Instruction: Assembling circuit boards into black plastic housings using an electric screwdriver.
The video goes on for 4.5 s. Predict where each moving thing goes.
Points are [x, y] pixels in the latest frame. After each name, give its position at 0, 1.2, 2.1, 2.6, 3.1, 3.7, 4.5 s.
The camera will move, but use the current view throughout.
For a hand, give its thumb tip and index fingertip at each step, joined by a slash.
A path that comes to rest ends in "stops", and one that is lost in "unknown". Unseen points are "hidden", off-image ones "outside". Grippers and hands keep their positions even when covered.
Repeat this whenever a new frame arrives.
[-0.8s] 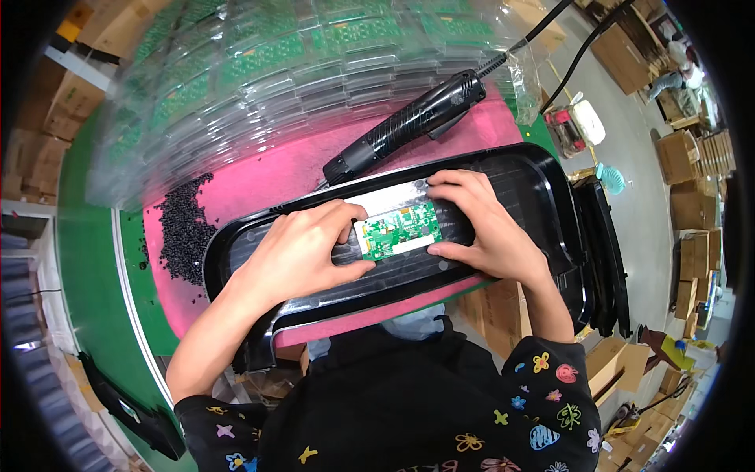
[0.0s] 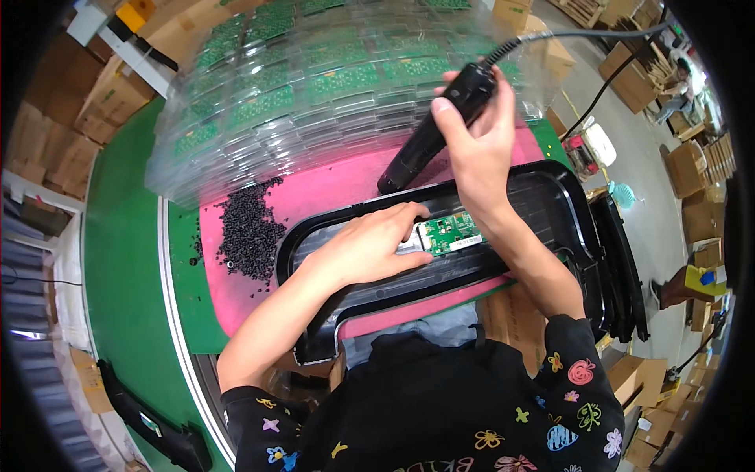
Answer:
black electric screwdriver: [436, 130] [561, 198] [580, 224] [560, 173] [550, 164] [562, 209] [544, 203]
left hand: [425, 259]/[422, 214] [430, 243]/[431, 233] [429, 243]/[430, 239] [428, 261]/[423, 247] [416, 257]/[415, 248] [435, 251]/[430, 239] [411, 228]/[417, 219]
right hand: [435, 99]/[476, 69] [635, 212]/[555, 171] [660, 258]/[613, 193] [560, 163]/[536, 145] [535, 167]/[510, 151] [647, 211]/[589, 175] [614, 208]/[538, 162]

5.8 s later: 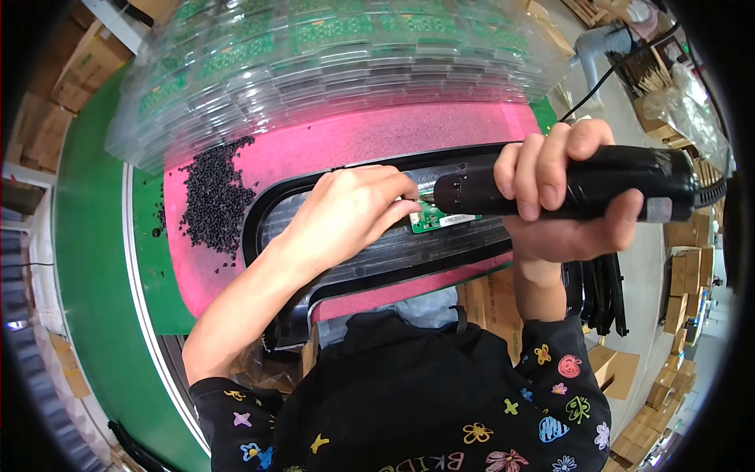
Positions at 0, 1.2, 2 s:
black electric screwdriver: [564, 185] [542, 198] [523, 220]
left hand: [406, 202]/[402, 189] [401, 165]/[396, 167] [405, 171]/[395, 168]
right hand: [651, 210]/[577, 143] [572, 215]/[505, 164] [489, 260]/[466, 187]

